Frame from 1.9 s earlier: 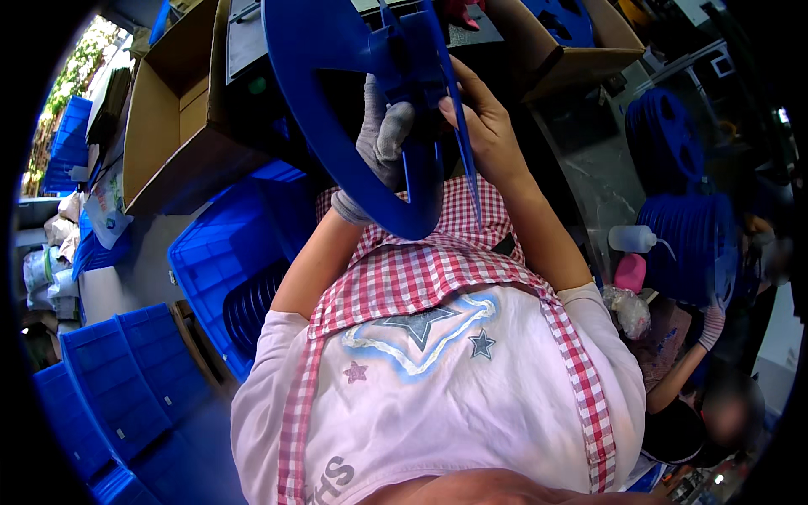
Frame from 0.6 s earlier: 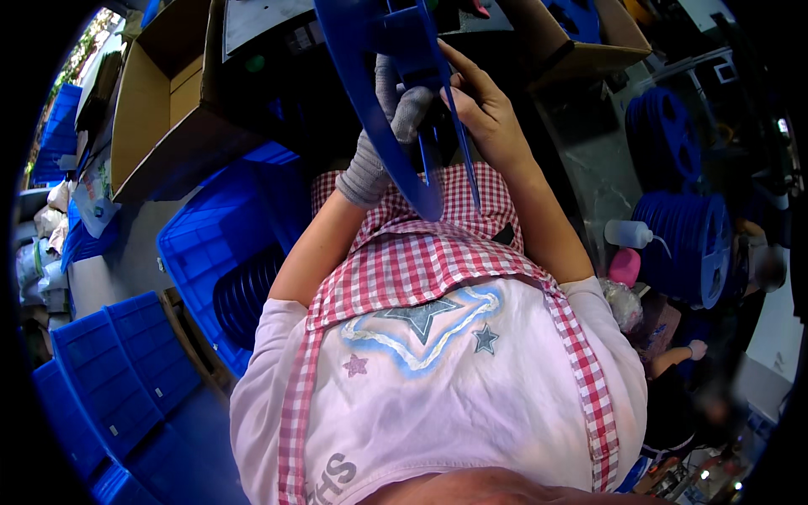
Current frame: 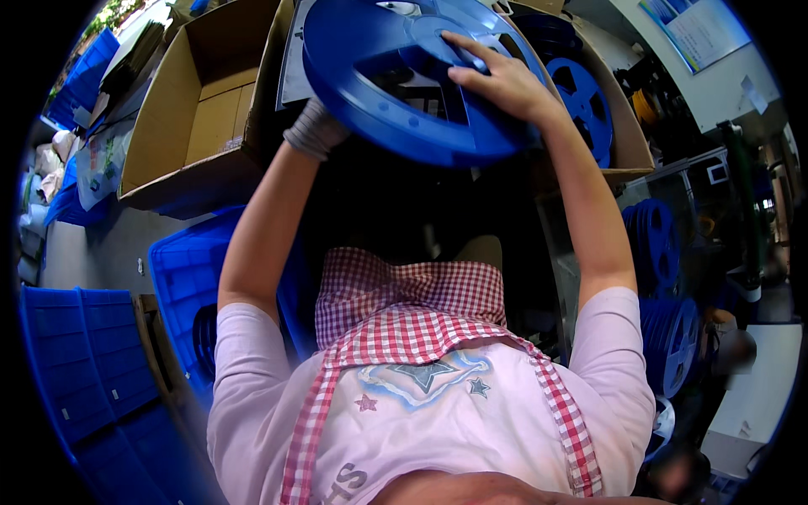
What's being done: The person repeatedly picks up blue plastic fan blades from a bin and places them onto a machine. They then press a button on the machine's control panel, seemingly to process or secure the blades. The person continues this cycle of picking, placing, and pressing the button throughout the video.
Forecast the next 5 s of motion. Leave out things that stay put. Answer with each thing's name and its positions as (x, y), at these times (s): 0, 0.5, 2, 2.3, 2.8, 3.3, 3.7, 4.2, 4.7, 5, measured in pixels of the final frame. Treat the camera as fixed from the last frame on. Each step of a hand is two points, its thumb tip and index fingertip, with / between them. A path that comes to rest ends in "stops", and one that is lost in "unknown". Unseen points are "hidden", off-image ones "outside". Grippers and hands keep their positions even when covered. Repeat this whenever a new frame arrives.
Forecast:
blue plastic two-sided reel: (427, 61) (390, 16) (396, 15) (396, 15) (396, 15) (396, 15) (396, 15) (396, 15) (396, 15) (383, 12)
blue plastic spoked reel half: hidden hidden (583, 115) (574, 120) (610, 107) (569, 20) (567, 30) (591, 94) (676, 168) (680, 189)
left hand: (362, 83)/(379, 71) (310, 50)/(323, 28) (308, 179)/(312, 144) (316, 181)/(324, 148) (318, 176)/(331, 152) (304, 178)/(311, 158) (312, 169)/(315, 155) (348, 144)/(368, 121) (325, 43)/(348, 25) (327, 17)/(344, 3)
right hand: (451, 76)/(453, 33) (397, 6)/outside (552, 125)/(561, 127) (560, 139)/(572, 130) (624, 80)/(624, 84) (563, 21)/(558, 8) (560, 39)/(553, 32) (586, 122)/(589, 112) (691, 185)/(681, 182) (696, 267)/(679, 264)

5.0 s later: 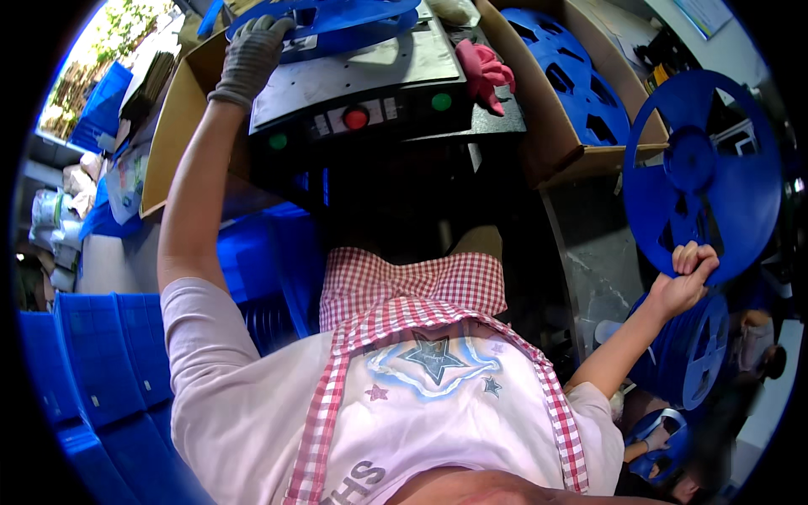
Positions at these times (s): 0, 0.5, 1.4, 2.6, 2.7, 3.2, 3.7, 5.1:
blue plastic two-sided reel: (331, 18) (274, 161) (254, 330) (244, 319) (240, 318) (237, 313) (284, 329) hidden
blue plastic spoked reel half: (694, 162) (675, 122) (545, 46) (563, 73) (551, 72) (553, 79) (577, 96) (626, 85)
right hand: (719, 262)/(698, 258) (737, 226)/(712, 225) (680, 150)/(656, 162) (686, 178)/(656, 184) (682, 176)/(652, 184) (679, 178)/(652, 184) (690, 187)/(660, 190) (654, 73)/(661, 60)

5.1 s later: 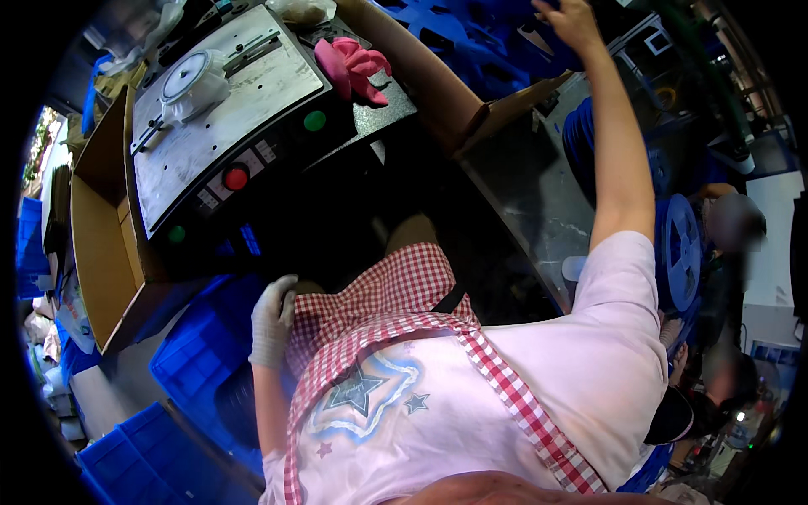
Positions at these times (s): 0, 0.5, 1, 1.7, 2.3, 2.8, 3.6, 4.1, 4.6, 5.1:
blue plastic spoked reel half: (511, 25) (454, 216) (251, 369) (249, 300) (273, 348) (426, 265) (314, 264) (269, 281) (280, 250) (290, 272)
blue plastic spoked reel half: (473, 32) (417, 108) (401, 279) (385, 302) (439, 233) (521, 267) (385, 240) (335, 266) (349, 252) (348, 241)
left hand: (291, 294)/(293, 281) (344, 261)/(356, 236) (279, 442)/(292, 398) (291, 340)/(292, 326) (235, 360)/(271, 309) (426, 388)/(408, 342) (373, 291)/(357, 221) (326, 294)/(292, 231) (352, 269)/(321, 227) (329, 288)/(270, 234)
right hand: (541, 2)/outside (609, 109)/(598, 86) (421, 345)/(426, 288) (422, 310)/(411, 299) (497, 257)/(503, 204) (460, 252)/(413, 230) (389, 248)/(391, 177) (345, 276)/(342, 211) (336, 270)/(333, 210) (331, 280)/(328, 213)

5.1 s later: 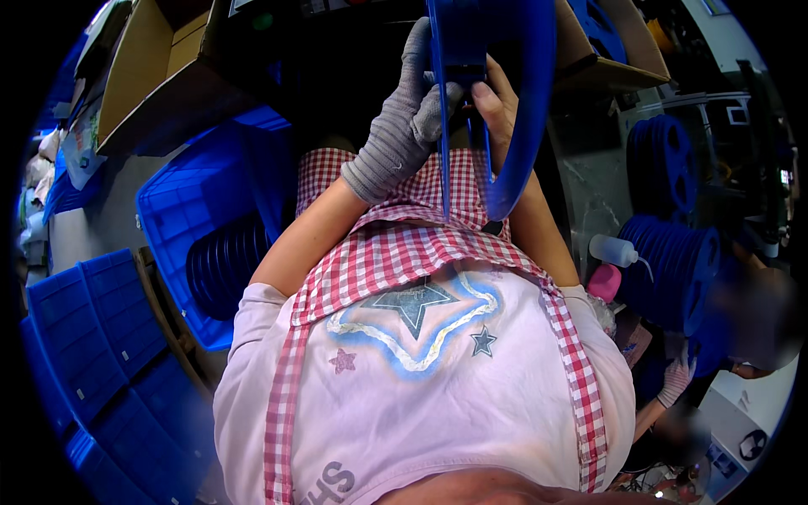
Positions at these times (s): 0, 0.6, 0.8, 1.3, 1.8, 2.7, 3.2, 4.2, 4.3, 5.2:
blue plastic spoked reel half: (439, 57) (421, 53) (360, 50) (399, 16) outside outside outside outside outside (251, 252)
blue plastic spoked reel half: (515, 61) (500, 56) (435, 55) outside outside outside outside outside outside (256, 247)
left hand: (460, 99)/(419, 29) (445, 96)/(412, 38) (442, 105)/(430, 58) (387, 36)/(391, 10) outside (260, 31)/outside (358, 131)/(369, 101) (291, 265)/(290, 256) (294, 264)/(292, 255) (263, 262)/(265, 257)
right hand: (475, 87)/(475, 48) (457, 88)/(463, 48) (458, 87)/(476, 41) (465, 7)/outside outside outside (368, 342)/(270, 296) outside outside (250, 223)/(245, 236)

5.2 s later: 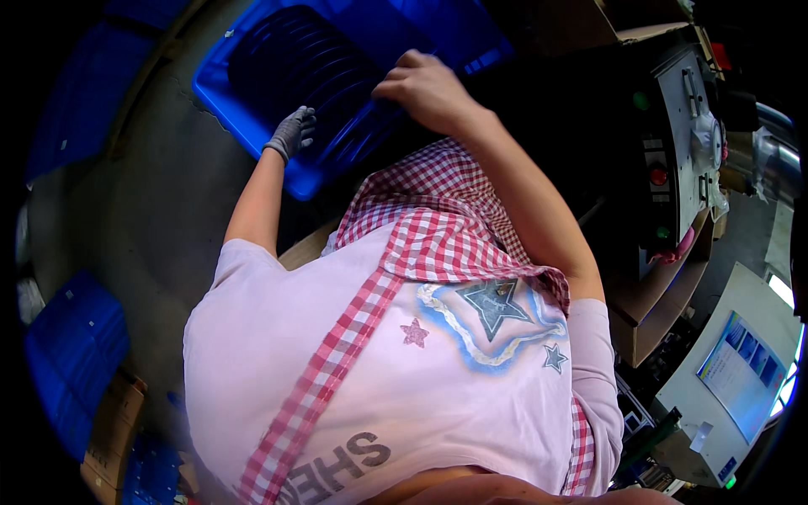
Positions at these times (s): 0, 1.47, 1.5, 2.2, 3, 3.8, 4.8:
blue plastic spoked reel half: hidden (663, 287) (664, 288) (697, 230) (719, 296) (685, 327) (685, 330)
blue plastic spoked reel half: hidden hidden hidden hidden (725, 275) (682, 395) (626, 360)
left hand: (309, 110)/(313, 107) (454, 149)/(454, 144) (454, 148)/(453, 142) (459, 142)/(445, 131) (538, 178)/(541, 166) (712, 291)/(679, 289) (602, 394)/(640, 352)
right hand: (400, 92)/(377, 90) (662, 282)/(665, 305) (662, 283)/(665, 307) (701, 236)/(705, 248) (724, 318)/(727, 318) (656, 430)/(669, 421) (616, 351)/(623, 323)

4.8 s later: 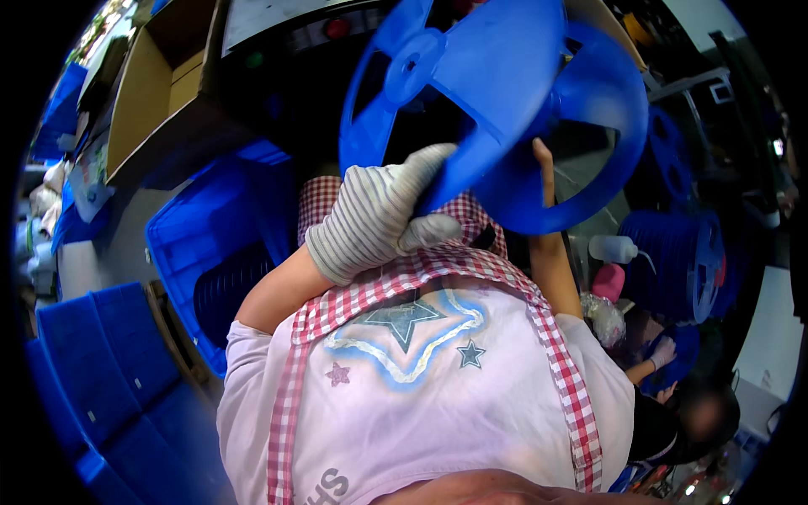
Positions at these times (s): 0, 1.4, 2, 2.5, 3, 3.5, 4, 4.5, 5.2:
blue plastic spoked reel half: (429, 73) (342, 98) (372, 93) (355, 47) outside outside stops
blue plastic spoked reel half: (555, 126) (413, 93) (449, 78) outside outside outside outside stops
left hand: (458, 229)/(446, 149) (382, 120)/(379, 86) (393, 120)/(356, 70) (318, 50)/(331, 23) (240, 2)/outside (234, 12)/outside (243, 54)/(219, 32) (242, 63)/(217, 36) (354, 191)/(352, 174)
right hand: (529, 140)/(505, 117) (413, 104)/(409, 64) (410, 103)/(407, 64) (382, 13)/outside outside outside outside (427, 11)/outside outside

